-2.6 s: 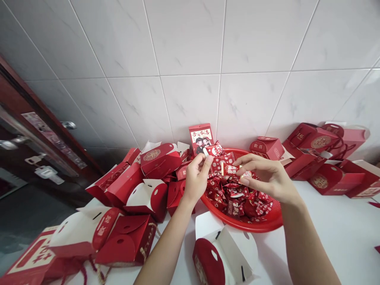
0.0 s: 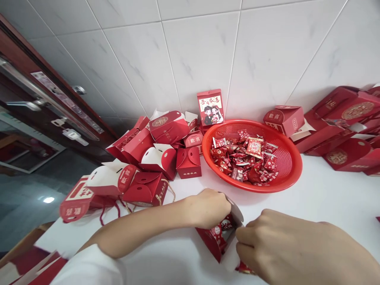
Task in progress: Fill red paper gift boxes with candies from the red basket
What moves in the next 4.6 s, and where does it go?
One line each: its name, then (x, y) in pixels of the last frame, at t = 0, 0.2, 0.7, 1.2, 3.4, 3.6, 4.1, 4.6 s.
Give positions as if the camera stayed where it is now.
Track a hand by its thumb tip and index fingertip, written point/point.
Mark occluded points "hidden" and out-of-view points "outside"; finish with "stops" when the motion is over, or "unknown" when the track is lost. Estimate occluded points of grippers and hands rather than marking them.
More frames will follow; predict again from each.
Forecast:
red paper gift box with cord handles: (218, 234) (218, 237) (217, 233) (214, 225) (219, 224) (218, 222) (218, 217) (218, 217)
red candy packet with white dots: (220, 231) (217, 235) (216, 226) (210, 231) hidden (221, 224) (219, 218) (219, 218)
small red candy with gold edge: (245, 268) (247, 270) (242, 265) (246, 250) (247, 226) (250, 209) (277, 160) (280, 148)
left hand: (218, 212)/(219, 218) (218, 211)/(220, 214) (207, 209)/(208, 220) (207, 223)/(208, 235) (217, 233)/(214, 237) (211, 222)/(212, 232) (222, 140)/(228, 144) (236, 146)/(234, 142)
right hand: (259, 250)/(270, 277) (258, 249)/(271, 275) (266, 241)/(264, 264) (264, 234)/(262, 255) (253, 218)/(252, 228) (255, 209)/(250, 217) (277, 163)/(262, 158) (289, 150)/(278, 147)

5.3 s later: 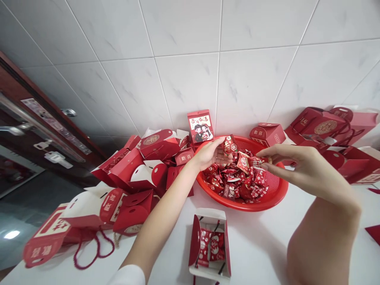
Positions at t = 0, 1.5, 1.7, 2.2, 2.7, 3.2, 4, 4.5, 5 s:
red candy packet with gold characters: (229, 147) (223, 164) (222, 162) (223, 156) (227, 153) (230, 158) (229, 162) (226, 165) (229, 171)
left hand: (225, 137)/(231, 150) (225, 166)/(225, 159) (225, 170)/(226, 156) (214, 150)/(217, 157) (224, 158)/(222, 154) (227, 167)/(226, 157) (221, 152)/(218, 165) (234, 167)/(232, 167) (236, 177)/(233, 173)
right hand: (260, 164)/(256, 160) (227, 172)/(231, 170) (225, 169)/(239, 172) (230, 160)/(241, 171) (234, 157)/(246, 169) (238, 166)/(256, 175) (234, 163)/(253, 173) (230, 166)/(248, 177) (232, 173)/(254, 182)

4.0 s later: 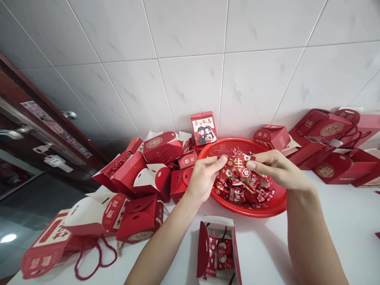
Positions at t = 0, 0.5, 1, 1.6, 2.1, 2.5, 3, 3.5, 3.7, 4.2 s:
red candy packet with gold characters: (239, 166) (236, 170) (240, 177) (239, 177) (240, 172) (237, 169) (239, 171) (239, 171) (239, 172) (237, 176)
left hand: (232, 157)/(227, 170) (245, 173)/(242, 172) (248, 183)/(243, 178) (247, 182)/(242, 177) (242, 177)/(242, 168) (243, 179)/(242, 169) (230, 160)/(230, 162) (227, 158)/(228, 165) (227, 158)/(229, 163) (231, 162)/(226, 176)
right hand: (245, 168)/(263, 178) (241, 172)/(259, 182) (244, 179)/(265, 188) (243, 179)/(261, 192) (248, 176)/(267, 185) (242, 179)/(240, 186) (245, 177)/(245, 190) (245, 179)/(244, 188) (245, 178)/(244, 189) (242, 181)/(241, 191)

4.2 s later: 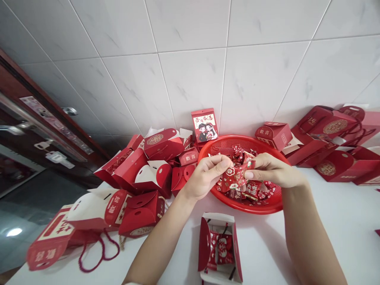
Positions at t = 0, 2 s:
red paper gift box with cord handles: (220, 249) (214, 254)
red candy packet with gold characters: (239, 173) (222, 228)
left hand: (233, 159)/(228, 173) (204, 221)/(213, 225)
right hand: (244, 178)/(242, 188) (230, 224)/(252, 229)

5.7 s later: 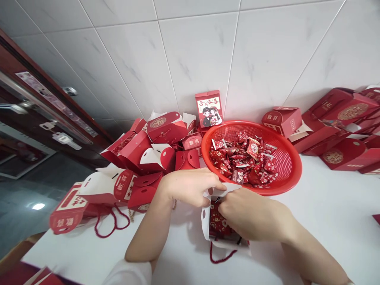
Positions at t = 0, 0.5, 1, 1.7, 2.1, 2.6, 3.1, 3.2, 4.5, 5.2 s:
red paper gift box with cord handles: (223, 222) (212, 209) (212, 211) (219, 217) (219, 217) (217, 218) (217, 216) (218, 217) (219, 223) (214, 223)
right hand: (235, 218)/(238, 228) (237, 200)/(241, 202) (225, 235)/(228, 208) (248, 220)/(239, 211) (248, 220)/(240, 210) (245, 220)/(237, 209) (245, 221)/(237, 210) (245, 221)/(237, 210) (244, 229)/(244, 202) (230, 231)/(224, 218)

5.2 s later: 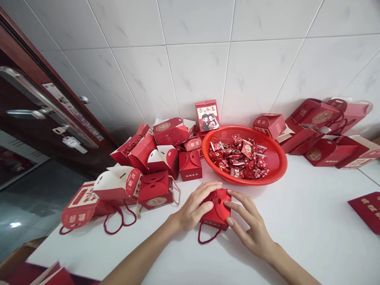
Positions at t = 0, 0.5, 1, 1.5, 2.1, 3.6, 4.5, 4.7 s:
red paper gift box with cord handles: (217, 209) (216, 206) (219, 210) (219, 211) (220, 211) (221, 212) (251, 215) (251, 213)
left hand: (213, 204)/(223, 188) (215, 200)/(222, 188) (219, 208)/(218, 188) (216, 197)/(215, 187) (218, 199)/(220, 184) (216, 200)/(213, 197) (253, 210)/(261, 179) (260, 210)/(264, 177)
right hand: (230, 216)/(225, 205) (230, 212)/(223, 202) (235, 210)/(238, 211) (228, 208)/(243, 221) (232, 205)/(246, 222) (237, 214)/(242, 220) (250, 196)/(247, 182) (257, 191)/(252, 183)

